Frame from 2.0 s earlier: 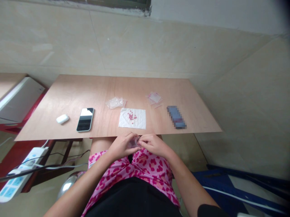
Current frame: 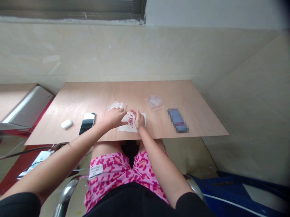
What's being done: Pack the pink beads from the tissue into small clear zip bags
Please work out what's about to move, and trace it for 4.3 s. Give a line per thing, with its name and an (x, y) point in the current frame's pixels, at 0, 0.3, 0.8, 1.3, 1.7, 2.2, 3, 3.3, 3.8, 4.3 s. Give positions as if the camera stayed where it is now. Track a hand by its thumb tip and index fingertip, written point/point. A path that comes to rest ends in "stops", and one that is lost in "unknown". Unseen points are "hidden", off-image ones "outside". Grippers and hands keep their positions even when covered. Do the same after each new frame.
small clear zip bag: (126, 115) (113, 103) hidden hidden hidden hidden hidden hidden hidden hidden
small clear zip bag: hidden hidden hidden hidden hidden (153, 101) (132, 148) (132, 149) (134, 145) (134, 148)
left hand: (128, 122)/(126, 115) (114, 101)/(116, 103) (118, 109)/(113, 101) (117, 110)/(111, 100) (114, 115)/(114, 110) (123, 128)/(125, 127) (136, 148)/(137, 149) (135, 149)/(136, 152) (137, 149)/(133, 152) (136, 146)/(136, 154)
right hand: (138, 110)/(130, 111) (138, 110)/(130, 111) (137, 110)/(130, 111) (135, 110)/(131, 110) (152, 103)/(154, 98) (155, 103)/(155, 101) (126, 144)/(133, 145) (129, 147)/(133, 149) (133, 147)/(137, 150) (133, 146)/(135, 150)

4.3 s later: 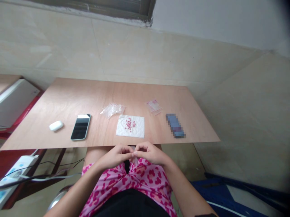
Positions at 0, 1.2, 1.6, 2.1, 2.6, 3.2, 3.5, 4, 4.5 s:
small clear zip bag: (135, 157) (133, 153) (134, 152) (132, 150) (134, 155) (134, 155) (134, 155) (132, 156) (131, 154)
left hand: (137, 155)/(137, 162) (134, 149)/(133, 156) (133, 148)/(131, 154) (134, 151)/(130, 154) (135, 152)/(135, 157) (136, 153)/(134, 158) (135, 152)/(134, 158) (135, 156)/(133, 159) (129, 154)/(127, 158)
right hand: (134, 154)/(136, 158) (131, 149)/(134, 153) (132, 149)/(133, 150) (130, 156)/(133, 151) (132, 156)/(135, 154) (132, 153)/(134, 156) stops

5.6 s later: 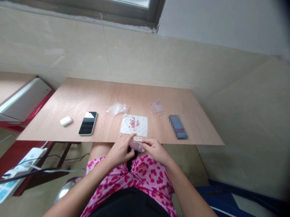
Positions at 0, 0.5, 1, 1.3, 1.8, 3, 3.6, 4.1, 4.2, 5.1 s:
small clear zip bag: (137, 144) (135, 139) (136, 140) (134, 140) (131, 140) (132, 138) (133, 143) (126, 123) (126, 122) (133, 118)
left hand: (133, 149)/(137, 135) (130, 135)/(128, 129) (129, 133)/(128, 136) (129, 132)/(127, 137) (125, 131)/(124, 135) (127, 135)/(126, 125) (135, 151)/(138, 139) (128, 130)/(128, 122) stops
right hand: (140, 144)/(134, 142) (141, 143)/(139, 134) (141, 142)/(137, 140) (138, 147)/(136, 141) (135, 147)/(133, 139) (137, 145)/(135, 135) (132, 145)/(134, 148) (146, 117)/(140, 117) (144, 115)/(139, 114) (142, 116)/(136, 115)

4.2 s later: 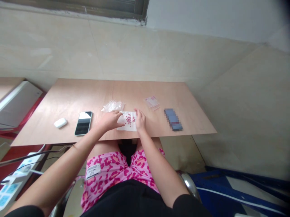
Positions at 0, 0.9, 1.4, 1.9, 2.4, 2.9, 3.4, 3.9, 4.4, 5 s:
small clear zip bag: (122, 119) (129, 114) (128, 114) (124, 110) (108, 104) hidden hidden hidden hidden hidden
small clear zip bag: hidden hidden hidden hidden hidden hidden (153, 101) (145, 103) (127, 127) (132, 126)
left hand: (123, 125)/(123, 119) (125, 125)/(125, 118) (123, 124)/(124, 117) (126, 114)/(124, 110) (112, 101)/(106, 98) (114, 109)/(105, 97) (124, 125)/(125, 118) (124, 130)/(125, 126) (131, 134)/(133, 132) (128, 127)/(130, 130)
right hand: (139, 111)/(134, 110) (137, 112)/(132, 112) (137, 112)/(131, 112) (136, 112)/(131, 112) (136, 113)/(131, 113) (142, 107)/(141, 104) (154, 107)/(157, 99) (149, 106)/(148, 109) (134, 127)/(134, 130) (139, 127)/(139, 129)

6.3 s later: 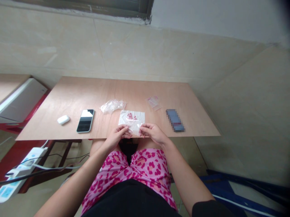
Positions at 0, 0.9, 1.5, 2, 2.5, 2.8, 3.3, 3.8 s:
small clear zip bag: (133, 128) (132, 137) (133, 139) (132, 137) stops
left hand: (129, 127)/(129, 129) (134, 134)/(132, 142) (134, 135)/(132, 143) (132, 138)/(131, 144) (129, 138)/(127, 142) (130, 134)/(128, 140) (134, 143)/(134, 134) (135, 142)/(134, 130)
right hand: (140, 129)/(140, 132) (131, 138)/(131, 141) (131, 140)/(132, 141) (131, 140)/(133, 140) (132, 139)/(134, 139) (134, 138)/(130, 139) stops

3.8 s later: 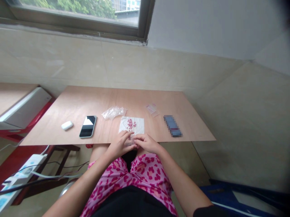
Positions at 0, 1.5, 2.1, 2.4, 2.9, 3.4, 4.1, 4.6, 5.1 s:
small clear zip bag: (131, 140) (125, 124) (128, 121) (129, 120) (126, 121) (108, 110) hidden hidden hidden
left hand: (135, 146)/(134, 135) (125, 130)/(124, 124) (126, 129)/(125, 124) (126, 130)/(125, 123) (129, 126)/(125, 122) (112, 104)/(113, 108) (118, 117)/(110, 108) (130, 136)/(131, 129) (134, 143)/(137, 143)
right hand: (134, 142)/(130, 144) (137, 117)/(134, 115) (137, 118)/(133, 117) (137, 118)/(133, 118) (137, 118)/(133, 119) (136, 119)/(132, 121) (134, 119)/(131, 122) (147, 109)/(147, 109) (150, 107)/(151, 110)

